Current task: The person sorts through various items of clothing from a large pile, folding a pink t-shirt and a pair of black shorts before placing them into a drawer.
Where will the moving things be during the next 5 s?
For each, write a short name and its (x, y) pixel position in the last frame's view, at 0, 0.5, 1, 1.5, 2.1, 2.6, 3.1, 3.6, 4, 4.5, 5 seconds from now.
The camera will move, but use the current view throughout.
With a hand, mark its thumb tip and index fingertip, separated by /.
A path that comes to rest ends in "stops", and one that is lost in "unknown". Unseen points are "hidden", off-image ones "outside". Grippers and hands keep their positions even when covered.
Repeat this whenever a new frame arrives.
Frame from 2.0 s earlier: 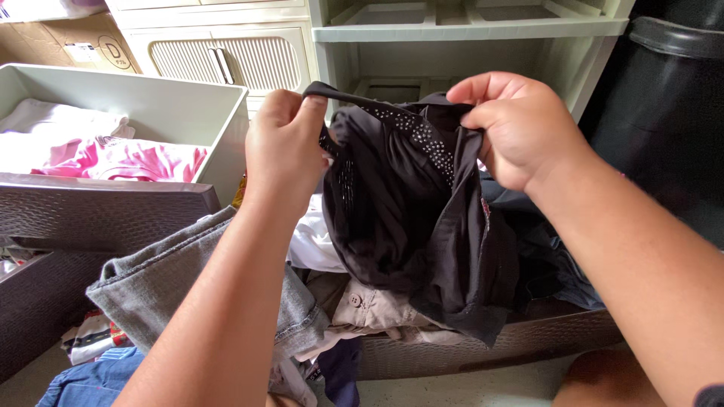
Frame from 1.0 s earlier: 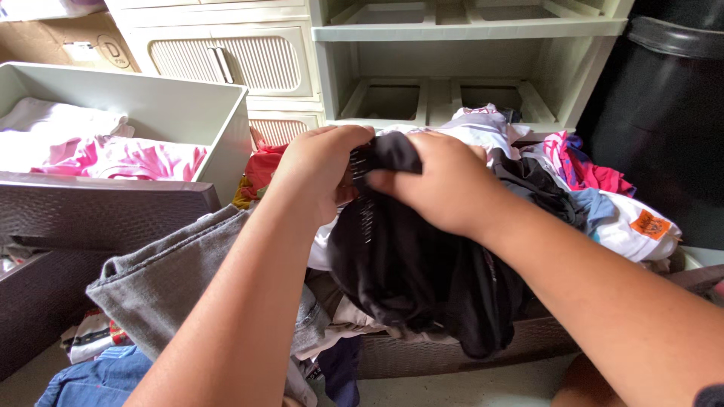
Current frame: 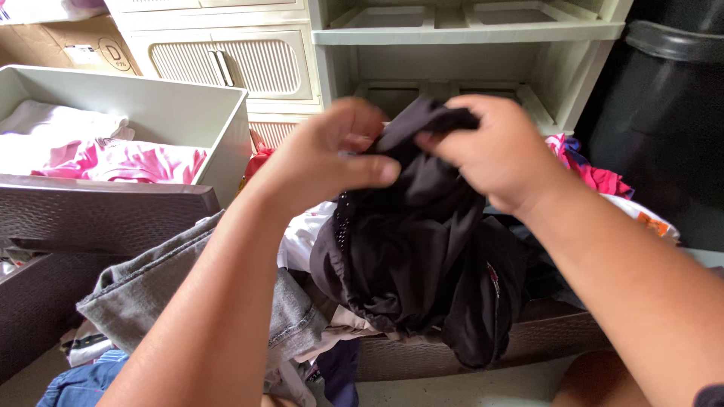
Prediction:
black shorts with studded trim: (419, 237) (420, 246) (429, 212) (423, 242) (450, 165) (410, 184) (450, 206) (429, 114) (420, 184) (418, 217) (460, 234)
left hand: (388, 171)/(382, 130) (363, 150)/(356, 159) (316, 141)/(322, 163) (327, 97)/(329, 122) (366, 165)/(378, 179) (250, 42)/(337, 60) (392, 151)/(398, 230) (261, 53)/(292, 68) (269, 36)/(298, 40) (362, 89)/(354, 51) (416, 152)/(363, 161)
right hand: (415, 146)/(412, 133) (430, 175)/(430, 105) (502, 83)/(506, 67) (418, 184)/(407, 158) (522, 51)/(495, 35) (429, 151)/(419, 103) (464, 83)/(445, 71) (554, 3)/outside (460, 111)/(461, 80) (421, 200)/(409, 199) (468, 70)/(462, 63)

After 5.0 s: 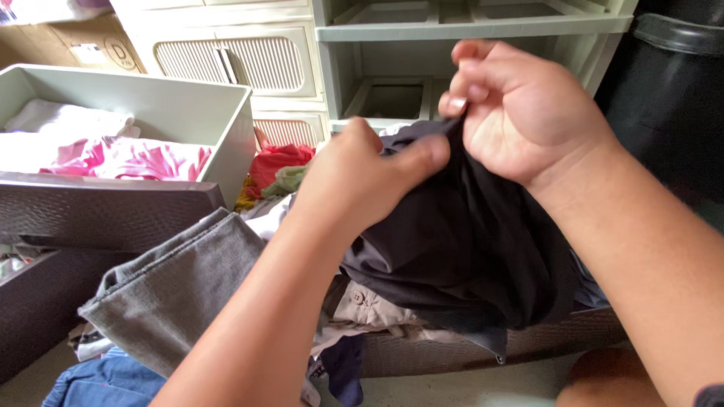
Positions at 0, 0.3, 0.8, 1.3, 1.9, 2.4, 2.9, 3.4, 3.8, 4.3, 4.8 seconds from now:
black shorts with studded trim: (458, 232) (438, 232) (443, 215) (453, 212) (444, 234) (447, 230) (467, 230) (454, 235) (444, 222) (442, 206) (458, 218)
left hand: (413, 151)/(361, 159) (375, 163)/(362, 139) (349, 136)/(341, 116) (393, 177)/(374, 168) (359, 114)/(368, 129) (388, 123)/(375, 137) (433, 149)/(426, 149) (439, 179)/(408, 184) (389, 83)/(368, 108) (332, 75)/(330, 104) (408, 117)/(412, 177)
right hand: (464, 67)/(458, 60) (430, 156)/(433, 106) (450, 89)/(435, 96) (459, 70)/(446, 89) (416, 168)/(417, 144) (433, 167)/(427, 161) (444, 121)/(431, 139) (451, 115)/(444, 125) (464, 107)/(469, 87) (517, 74)/(509, 55) (503, 89)/(485, 80)

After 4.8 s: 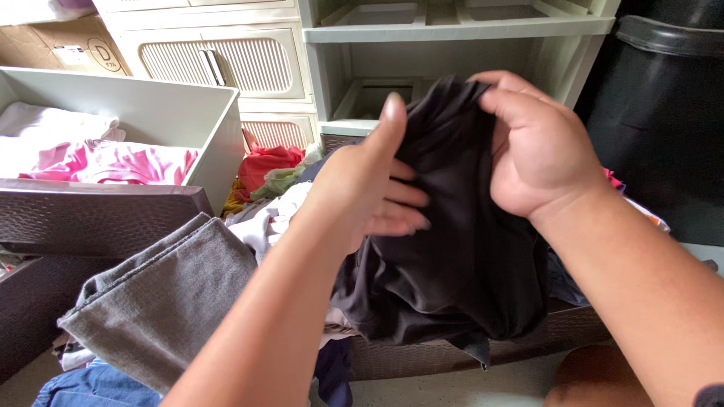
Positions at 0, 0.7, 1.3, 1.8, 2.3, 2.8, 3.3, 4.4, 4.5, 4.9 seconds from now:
black shorts with studded trim: (447, 220) (443, 231) (438, 227) (428, 232) (423, 226) (440, 198) (437, 235) (429, 241) (423, 235) (430, 236)
left hand: (397, 121)/(402, 179) (396, 135)/(368, 122) (413, 156)/(396, 171) (352, 192)/(353, 189) (336, 77)/(335, 79) (411, 136)/(372, 157) (383, 169)/(367, 197) (326, 136)/(355, 134) (310, 142)/(335, 148) (335, 163)/(302, 132)
right hand: (490, 94)/(472, 84) (427, 133)/(422, 127) (471, 101)/(480, 79) (451, 119)/(445, 113) (420, 162)/(422, 140) (462, 41)/(445, 42) (439, 115)/(451, 122) (396, 175)/(394, 169) (417, 143)/(417, 144) (434, 116)/(429, 122)

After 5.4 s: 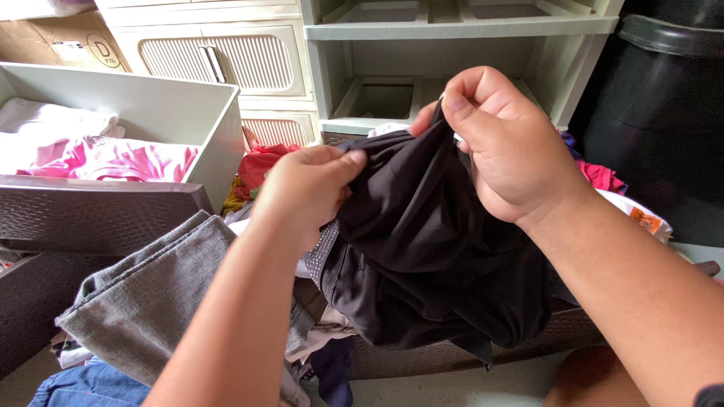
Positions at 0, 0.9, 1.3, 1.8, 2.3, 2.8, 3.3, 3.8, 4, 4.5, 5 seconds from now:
black shorts with studded trim: (430, 237) (434, 233) (421, 225) (431, 220) (423, 232) (436, 234) (423, 205) (418, 236) (444, 227) (437, 230) (386, 219)
left hand: (365, 150)/(367, 166) (421, 197)/(361, 127) (336, 90)/(369, 102) (405, 188)/(351, 100) (329, 90)/(338, 102) (452, 197)/(389, 70) (312, 136)/(315, 140) (293, 137)/(237, 122) (426, 247)/(409, 190) (413, 163)/(390, 194) (297, 114)/(296, 127)
right hand: (449, 93)/(440, 103) (460, 83)/(444, 96) (419, 124)/(412, 109) (461, 92)/(431, 95) (423, 138)/(426, 120) (437, 117)/(420, 109) (540, 80)/(513, 84) (465, 201)/(472, 150) (480, 137)/(473, 132) (481, 128)/(437, 75) (451, 160)/(439, 142)

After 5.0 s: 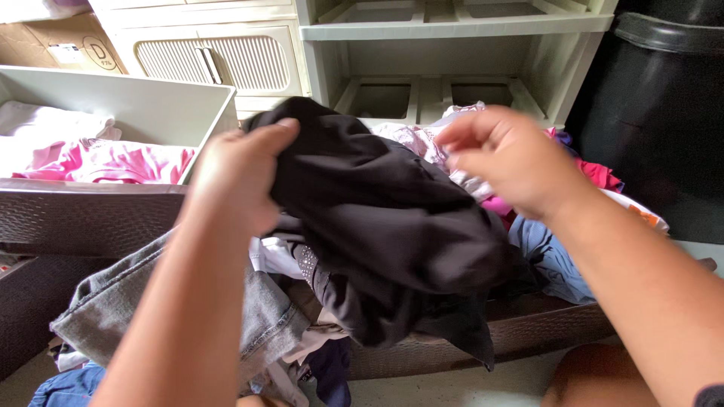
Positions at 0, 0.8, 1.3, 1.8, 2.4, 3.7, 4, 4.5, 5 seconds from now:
black shorts with studded trim: (385, 220) (348, 255) (352, 278) (378, 282) (396, 241) (390, 260) (396, 253) (410, 224) (418, 108)
left hand: (293, 114)/(293, 128) (295, 206)/(295, 152) (324, 182)/(326, 140) (273, 165)/(265, 150) (263, 168)/(305, 137) (270, 174)/(305, 172) (303, 229)/(288, 169) (276, 120)/(257, 98) outside
right hand: (450, 160)/(438, 142) (384, 240)/(363, 209) (391, 215)/(386, 201) (434, 258)/(400, 219) (473, 142)/(513, 65) (521, 177)/(528, 165) (539, 156)/(557, 149) (572, 80)/(572, 65) outside

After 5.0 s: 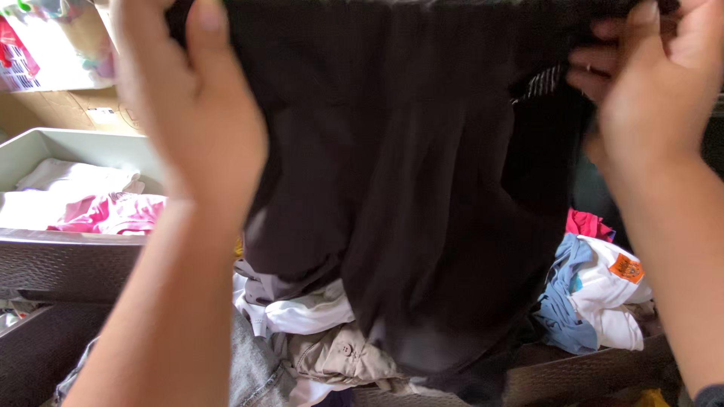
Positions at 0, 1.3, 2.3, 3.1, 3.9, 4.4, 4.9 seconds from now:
black shorts with studded trim: (407, 170) (445, 201) (451, 168) (371, 104) (456, 233) (405, 244) (463, 215)
left hand: (215, 31)/(203, 10) (397, 165)/(381, 135) (400, 171)/(377, 131) (239, 72)/(224, 43) (291, 228)/(273, 250) (271, 198)/(272, 183) (285, 224)/(252, 220)
right hand: (643, 12)/(648, 2) (466, 78)/(450, 87) (595, 41)/(570, 33) (581, 61)/(545, 48) (562, 107)/(553, 114) (478, 164)/(460, 175) (592, 128)/(579, 129)

